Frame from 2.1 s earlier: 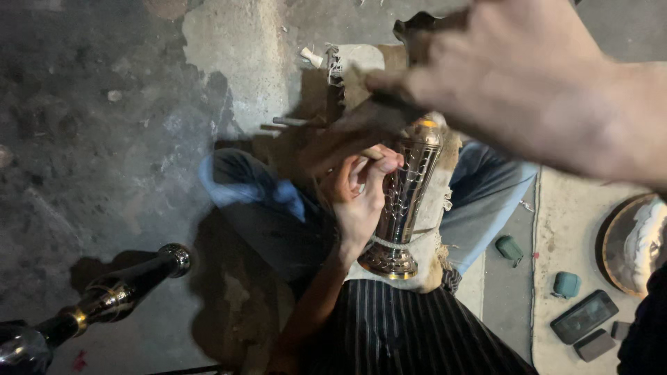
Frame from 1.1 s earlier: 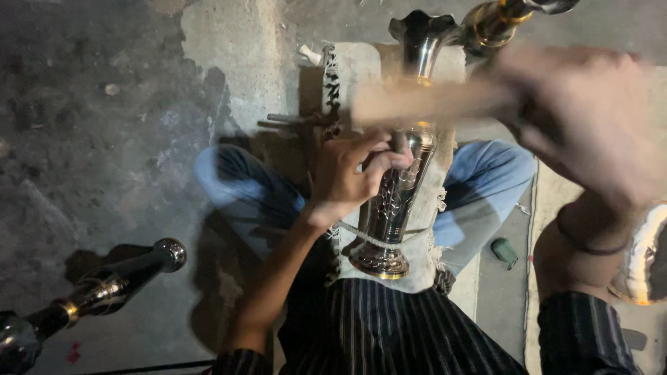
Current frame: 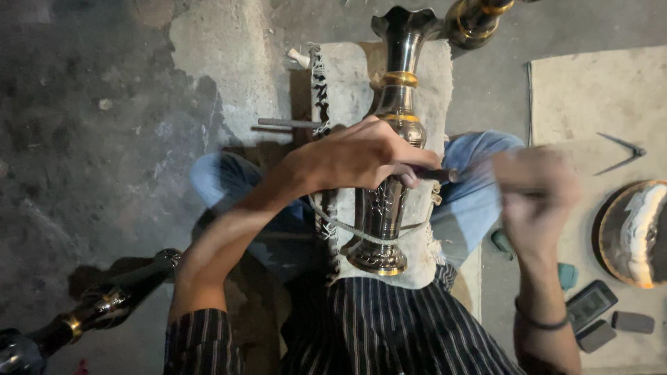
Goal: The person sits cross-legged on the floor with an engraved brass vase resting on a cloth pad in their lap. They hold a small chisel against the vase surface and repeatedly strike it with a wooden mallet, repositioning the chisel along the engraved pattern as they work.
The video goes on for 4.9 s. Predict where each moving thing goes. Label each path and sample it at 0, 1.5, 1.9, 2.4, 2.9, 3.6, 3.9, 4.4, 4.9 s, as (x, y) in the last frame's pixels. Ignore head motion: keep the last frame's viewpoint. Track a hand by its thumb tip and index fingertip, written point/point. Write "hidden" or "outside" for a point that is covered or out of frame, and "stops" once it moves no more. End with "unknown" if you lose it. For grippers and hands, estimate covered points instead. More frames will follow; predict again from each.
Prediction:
wooden mallet stick: (511, 177) (360, 108) (378, 104) (515, 145) (579, 190) (519, 172) (573, 191) (508, 151) (456, 45)
small metal chisel: (425, 173) (356, 151) (337, 146) (438, 159) (445, 179) (430, 176) (429, 182) (372, 153) (368, 146)
left hand: (409, 173)/(429, 167) (371, 159)/(366, 158) (350, 155)/(345, 144) (427, 170)/(457, 147) (427, 179)/(462, 168) (413, 178)/(446, 169) (413, 182)/(440, 173) (389, 166)/(389, 149) (383, 156)/(377, 154)
right hand: (506, 175)/(520, 159) (397, 63)/(339, 47) (441, 115)/(420, 65) (469, 170)/(487, 158) (529, 185)/(576, 163) (508, 182)/(541, 144) (508, 190)/(556, 158) (474, 152)/(494, 142) (482, 99)/(490, 36)

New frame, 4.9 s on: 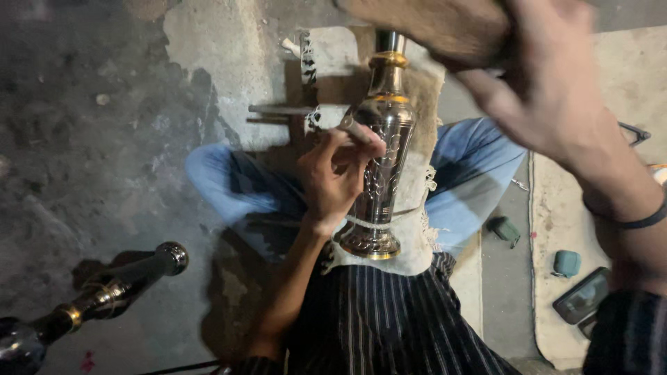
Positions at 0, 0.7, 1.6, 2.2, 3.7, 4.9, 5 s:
wooden mallet stick: (443, 23) (470, 79) (576, 145) (498, 166) (570, 143) (418, 100) (416, 86)
small metal chisel: (360, 132) (397, 135) (428, 150) (435, 162) (441, 153) (383, 144) (381, 140)
left hand: (375, 142)/(368, 140) (396, 148)/(403, 128) (413, 154)/(440, 145) (410, 165)/(450, 154) (413, 155)/(452, 137) (391, 150)/(384, 133) (394, 150)/(387, 133)
right hand: (472, 79)/(477, 12) (487, 115)/(471, 47) (499, 163)/(552, 114) (471, 180)/(494, 164) (500, 152)/(519, 136) (475, 88)/(477, 58) (477, 89)/(458, 45)

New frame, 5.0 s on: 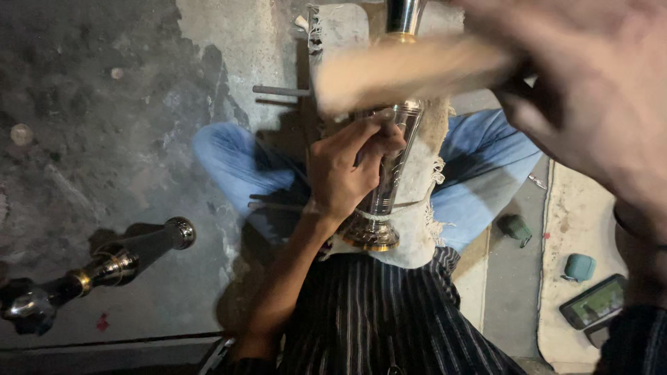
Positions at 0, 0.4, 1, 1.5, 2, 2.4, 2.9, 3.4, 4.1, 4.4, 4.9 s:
wooden mallet stick: (427, 71) (456, 86) (484, 112) (580, 155) (509, 168) (497, 169) (505, 141) (517, 95) (519, 88) (541, 53) (531, 57)
small metal chisel: (388, 127) (397, 130) (416, 134) (434, 151) (451, 152) (455, 165) (450, 146) (430, 127) (385, 129) (388, 130) (400, 130)
left hand: (400, 139)/(394, 120) (401, 139)/(401, 126) (409, 142)/(430, 127) (401, 147)/(448, 142) (417, 157)/(469, 137) (418, 158)/(461, 158) (414, 136)/(459, 130) (405, 136)/(433, 122) (398, 139)/(392, 120) (389, 136)/(390, 127) (395, 143)/(403, 119)
right hand: (494, 77)/(475, 27) (513, 100)/(485, 41) (509, 132)/(543, 78) (501, 156)/(565, 122) (468, 177)/(498, 156) (481, 169)/(521, 160) (495, 161)/(519, 135) (514, 134)/(535, 90) (478, 114)/(506, 96) (502, 85)/(515, 49) (523, 89)/(501, 42)

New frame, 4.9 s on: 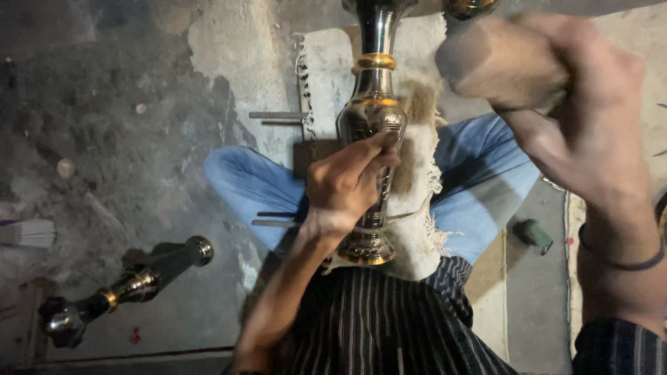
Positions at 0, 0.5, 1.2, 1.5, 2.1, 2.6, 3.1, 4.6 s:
wooden mallet stick: (502, 66) (481, 122) (501, 175) (555, 158) (499, 126) (569, 70) (514, 68) (486, 109)
small metal chisel: (389, 144) (405, 144) (445, 147) (445, 150) (437, 144) (404, 129) (391, 142) (390, 144)
left hand: (386, 157)/(390, 133) (394, 151)/(414, 133) (410, 148)/(450, 140) (409, 154)/(433, 146) (394, 137)/(446, 127) (384, 148)/(403, 126) (391, 154)/(393, 135) (381, 156)/(387, 138)
right hand: (502, 96)/(469, 55) (525, 139)/(515, 97) (462, 168)/(482, 161) (489, 162)/(513, 152) (488, 143)/(504, 107) (518, 123)/(517, 75) (513, 114)/(526, 75) (522, 117)/(520, 50)

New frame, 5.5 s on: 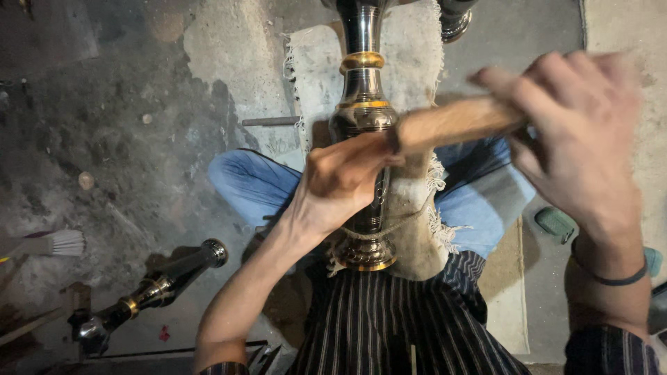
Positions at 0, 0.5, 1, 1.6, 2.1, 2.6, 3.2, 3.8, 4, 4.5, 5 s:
wooden mallet stick: (469, 120) (482, 114) (517, 116) (546, 70) (439, 95) (593, 50) (483, 105) (498, 136) (491, 148) (551, 160) (561, 148)
small metal chisel: (388, 149) (418, 135) (426, 131) (410, 123) (376, 144) (383, 139) (382, 137) (427, 124) (447, 140) (451, 158) (451, 150)
left hand: (384, 158)/(398, 139) (399, 138)/(425, 122) (399, 147)/(429, 121) (381, 136)/(407, 118) (374, 148)/(376, 143) (380, 147)/(381, 131) (377, 145)/(386, 129) (417, 147)/(441, 115) (418, 158)/(456, 127) (422, 175)/(466, 142) (412, 160)/(468, 129)
right hand: (506, 112)/(515, 62) (505, 141)/(499, 84) (485, 128)/(515, 114) (507, 101)/(531, 64) (510, 112)/(502, 56) (528, 106)/(526, 63) (541, 120)/(519, 57) (460, 147)/(489, 128) (454, 155)/(478, 136) (484, 161)/(532, 141) (482, 166)/(539, 130)

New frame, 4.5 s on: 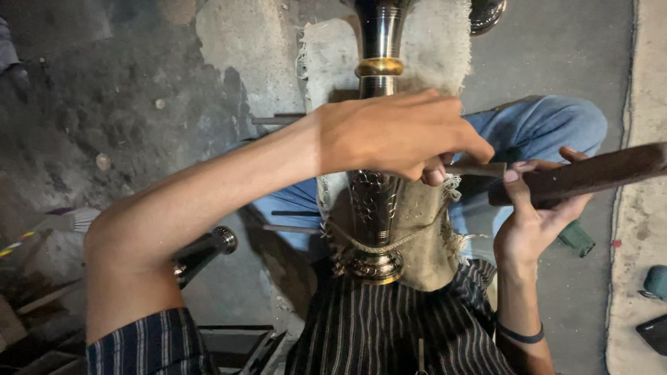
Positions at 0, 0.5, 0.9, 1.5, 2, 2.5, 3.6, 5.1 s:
wooden mallet stick: (582, 176) (594, 163) (530, 165) (538, 177) (614, 128) (658, 42) (539, 80) (578, 162)
small metal chisel: (471, 169) (472, 164) (474, 150) (473, 166) (468, 138) (423, 115) (351, 141) (463, 130)
left hand: (437, 185)/(489, 153) (428, 170)/(492, 143) (425, 157)/(493, 129) (429, 167)/(493, 148) (421, 134)/(480, 122) (400, 135)/(422, 116) (373, 148)/(366, 134) (436, 148)/(479, 128)
right hand: (506, 170)/(562, 154) (503, 175)/(571, 141) (498, 178)/(533, 147) (515, 177)/(545, 162) (538, 151)/(591, 122) (570, 84)/(607, 33) (563, 127)/(569, 55) (514, 170)/(568, 142)

